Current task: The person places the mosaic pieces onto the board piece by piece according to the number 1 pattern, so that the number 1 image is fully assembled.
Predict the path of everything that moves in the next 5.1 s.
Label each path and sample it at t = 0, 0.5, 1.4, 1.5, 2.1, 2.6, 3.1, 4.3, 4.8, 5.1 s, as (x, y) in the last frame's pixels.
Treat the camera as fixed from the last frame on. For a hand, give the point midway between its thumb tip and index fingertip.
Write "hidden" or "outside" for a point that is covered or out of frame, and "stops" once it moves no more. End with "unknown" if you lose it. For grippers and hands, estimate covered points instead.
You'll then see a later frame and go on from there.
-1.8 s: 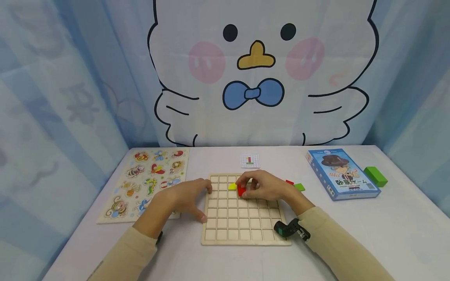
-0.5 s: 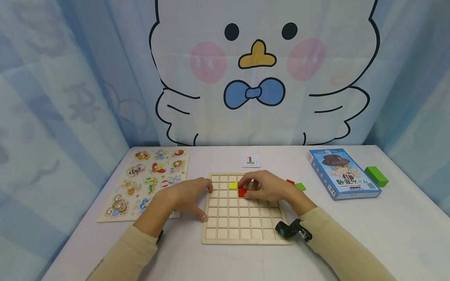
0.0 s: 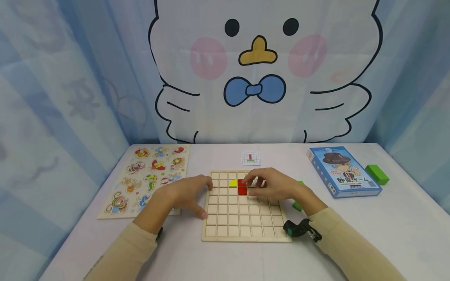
red square mosaic tile: (290, 181) (290, 181) (290, 181) (290, 181) (290, 181) (290, 181) (291, 181) (292, 173) (285, 171) (281, 172)
right hand: (248, 188) (261, 184) (282, 178) (284, 179) (289, 179) (288, 180) (290, 180) (291, 172) (284, 172) (281, 172)

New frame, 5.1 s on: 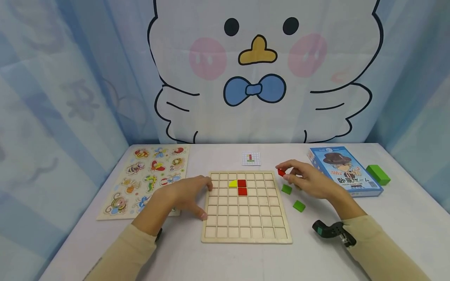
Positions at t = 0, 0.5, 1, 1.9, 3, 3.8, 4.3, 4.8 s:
red square mosaic tile: (281, 173) (276, 173) (269, 173) (252, 179) (244, 194) (243, 199) stops
right hand: (281, 173) (275, 174) (270, 174) (253, 179) (243, 194) (242, 197) (243, 197) (247, 197)

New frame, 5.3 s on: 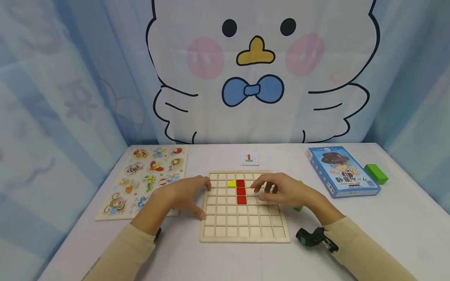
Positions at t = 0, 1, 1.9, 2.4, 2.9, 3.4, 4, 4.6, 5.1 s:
green square mosaic tile: (298, 208) (298, 208) (298, 208) (298, 208) (298, 208) (299, 208) (297, 200) (293, 193) (285, 189)
right hand: (256, 192) (277, 189) (287, 193) (292, 199) (297, 205) (296, 205) (295, 197) (293, 192) (285, 188)

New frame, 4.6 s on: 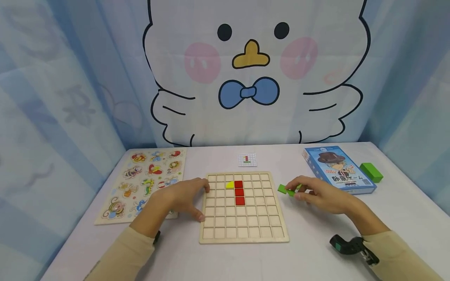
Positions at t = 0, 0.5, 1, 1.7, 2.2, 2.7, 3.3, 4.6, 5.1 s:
green square mosaic tile: (290, 193) (282, 189) (274, 184) (255, 182) (249, 183) (243, 185) (235, 189) (231, 201) (231, 207)
right hand: (291, 192) (282, 188) (274, 185) (256, 183) (249, 184) (244, 186) (237, 189) (231, 200) (230, 205)

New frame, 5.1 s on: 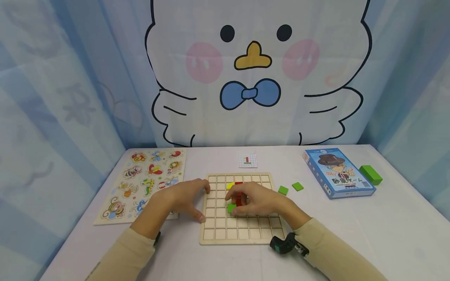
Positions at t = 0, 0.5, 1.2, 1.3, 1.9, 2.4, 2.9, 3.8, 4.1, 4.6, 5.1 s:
right hand: (231, 207) (230, 207) (232, 209) (232, 208) (250, 196) (268, 189) (279, 185) (284, 186) (284, 188) (285, 191) (287, 190)

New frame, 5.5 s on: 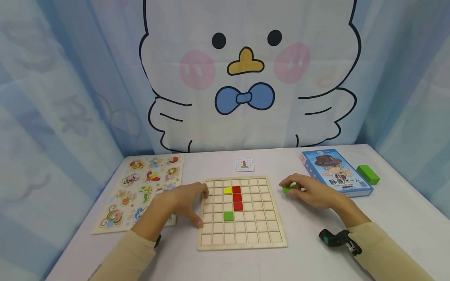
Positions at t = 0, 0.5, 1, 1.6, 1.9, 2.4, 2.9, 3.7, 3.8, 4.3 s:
green square mosaic tile: (286, 190) (284, 187) (277, 185) (269, 183) (265, 184) (257, 186) (251, 190) (242, 198) (242, 199) (240, 206)
right hand: (285, 188) (283, 186) (277, 184) (269, 184) (264, 184) (257, 186) (250, 190) (241, 198) (241, 199) (239, 204)

